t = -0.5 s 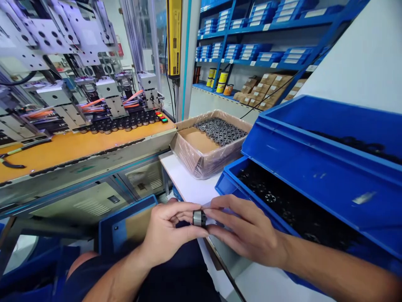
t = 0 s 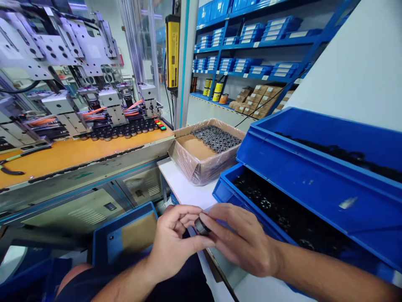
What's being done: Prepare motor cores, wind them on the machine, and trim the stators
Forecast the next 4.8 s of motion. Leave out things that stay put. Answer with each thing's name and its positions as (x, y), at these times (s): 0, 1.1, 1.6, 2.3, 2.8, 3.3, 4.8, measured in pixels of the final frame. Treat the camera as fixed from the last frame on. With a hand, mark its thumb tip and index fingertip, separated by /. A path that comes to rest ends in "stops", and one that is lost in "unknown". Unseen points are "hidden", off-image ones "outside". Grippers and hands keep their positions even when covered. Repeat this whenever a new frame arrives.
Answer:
metal motor core with black insert: (202, 226) (198, 218) (80, 151) hidden hidden hidden hidden
metal motor core: hidden hidden hidden hidden hidden (189, 174) (196, 231)
left hand: (215, 244)/(204, 215) (201, 222)/(202, 212) (86, 146)/(83, 143) (184, 142)/(182, 138) (217, 154)/(215, 150) (191, 179)/(193, 169) (204, 248)/(200, 218)
right hand: (213, 233)/(203, 222) (209, 221)/(199, 214) unknown

